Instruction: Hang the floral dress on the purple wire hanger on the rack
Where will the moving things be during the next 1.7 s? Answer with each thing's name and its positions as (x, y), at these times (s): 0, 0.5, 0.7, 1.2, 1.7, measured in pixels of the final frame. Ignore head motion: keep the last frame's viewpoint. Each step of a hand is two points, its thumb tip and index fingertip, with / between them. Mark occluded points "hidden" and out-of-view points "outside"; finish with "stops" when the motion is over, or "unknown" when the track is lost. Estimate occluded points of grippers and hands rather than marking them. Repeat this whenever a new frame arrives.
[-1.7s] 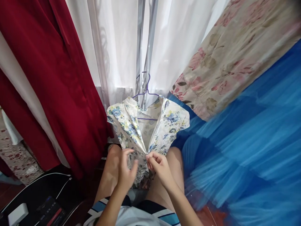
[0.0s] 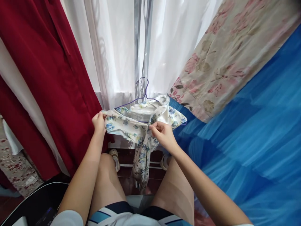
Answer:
white and blue floral dress: (145, 135) (157, 140) (158, 144) (161, 165) (144, 156)
left hand: (104, 111)/(107, 115) (140, 129)/(139, 134) (146, 128)/(146, 133) (154, 150)/(153, 157) (112, 136)/(114, 137)
right hand: (150, 126)/(153, 132) (158, 152)/(160, 153) (151, 155)/(149, 144) (158, 157)/(159, 158) (163, 137)/(163, 136)

